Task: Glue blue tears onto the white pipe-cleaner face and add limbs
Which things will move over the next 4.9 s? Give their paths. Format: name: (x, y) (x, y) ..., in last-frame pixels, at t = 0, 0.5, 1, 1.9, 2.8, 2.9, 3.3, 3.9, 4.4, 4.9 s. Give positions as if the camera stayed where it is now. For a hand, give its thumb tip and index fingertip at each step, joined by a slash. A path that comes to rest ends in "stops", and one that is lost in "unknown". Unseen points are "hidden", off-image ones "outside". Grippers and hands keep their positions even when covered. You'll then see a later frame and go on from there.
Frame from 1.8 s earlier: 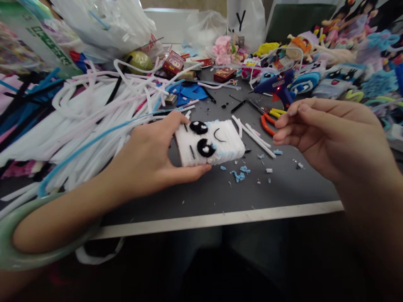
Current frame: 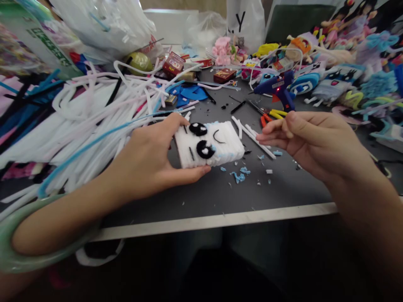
white pipe-cleaner box with a sad face: (209, 143) (209, 143) (209, 143) (216, 153) stops
left hand: (209, 162)/(189, 134) (209, 162)/(190, 133) (210, 161)/(190, 134) (217, 180)/(197, 136) (219, 183)/(198, 138) (218, 182)/(198, 138) (219, 183)/(199, 138) (219, 178)/(199, 138) (219, 176)/(200, 140) (219, 179)/(200, 140)
right hand: (280, 114)/(277, 133) (268, 125)/(275, 129) (260, 139)/(285, 139) (239, 173)/(237, 140) (239, 172)/(238, 143) (238, 171)/(237, 143) (241, 167)/(236, 142) (238, 166)/(235, 142) (231, 171)/(237, 144) (236, 166)/(238, 143)

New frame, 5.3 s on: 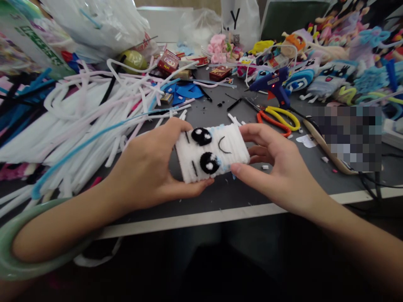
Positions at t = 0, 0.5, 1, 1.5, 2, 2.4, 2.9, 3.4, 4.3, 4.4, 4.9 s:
white pipe-cleaner box with a sad face: (212, 152) (213, 154) (213, 154) (202, 139) hidden hidden hidden (163, 132) (160, 135) stops
left hand: (214, 173)/(195, 137) (213, 173)/(197, 139) (214, 180)/(201, 141) (200, 169)/(190, 124) (175, 145)/(176, 91) (149, 131)/(174, 98) (154, 142)/(179, 106) (164, 130)/(179, 107) (150, 102)/(184, 108) (151, 98)/(183, 109) (163, 95)/(177, 102)
right hand: (227, 167)/(232, 140) (222, 169)/(232, 142) (225, 167)/(232, 143) (266, 125)/(256, 119) (259, 134)/(261, 128) (266, 126)/(268, 110) (264, 133)/(279, 84) (266, 126)/(281, 79) (267, 119)/(283, 81) (266, 119)/(281, 84) (261, 123)/(272, 92)

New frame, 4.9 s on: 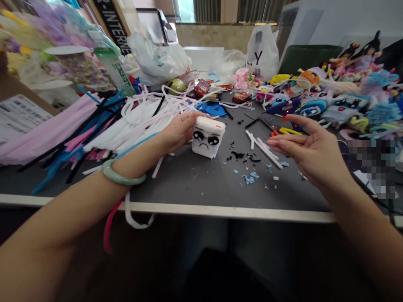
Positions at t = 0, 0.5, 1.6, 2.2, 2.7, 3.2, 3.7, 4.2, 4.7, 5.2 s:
left hand: (202, 114)/(209, 119) (200, 112)/(206, 118) (201, 109)/(209, 119) (196, 113)/(200, 117) (189, 115)/(187, 112) (166, 69)/(192, 75) (158, 64)/(222, 86) (142, 76)/(211, 86) (138, 74)/(207, 88) outside/(267, 235)
right hand: (274, 140)/(284, 118) (272, 140)/(281, 121) (262, 151)/(268, 130) (262, 151)/(268, 130) (261, 151)/(267, 130) (257, 152)/(262, 135) (222, 158)/(223, 155) (256, 132)/(263, 161) (247, 141)/(252, 162) (238, 143)/(241, 154)

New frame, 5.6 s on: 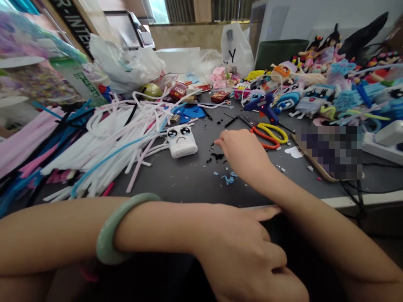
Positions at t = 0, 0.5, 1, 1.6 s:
left hand: outside/(266, 274) outside/(282, 244) outside/(291, 288) (186, 132)/(171, 188)
right hand: (220, 141)/(224, 152) (225, 137)/(229, 145) (231, 134)/(231, 141) (228, 136)/(230, 142)

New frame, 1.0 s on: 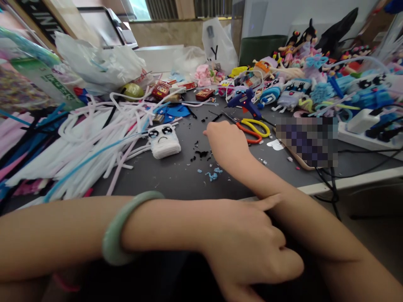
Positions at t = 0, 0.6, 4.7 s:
left hand: outside/(266, 273) (125, 129)/(131, 188) unknown
right hand: (211, 131)/(213, 138) (209, 132)/(212, 139) (208, 143)/(214, 151)

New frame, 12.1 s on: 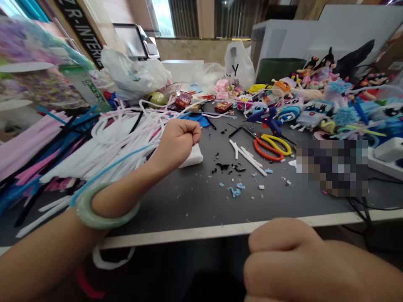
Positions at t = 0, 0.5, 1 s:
left hand: (189, 143)/(193, 147) (181, 131)/(183, 136) (179, 129)/(181, 120)

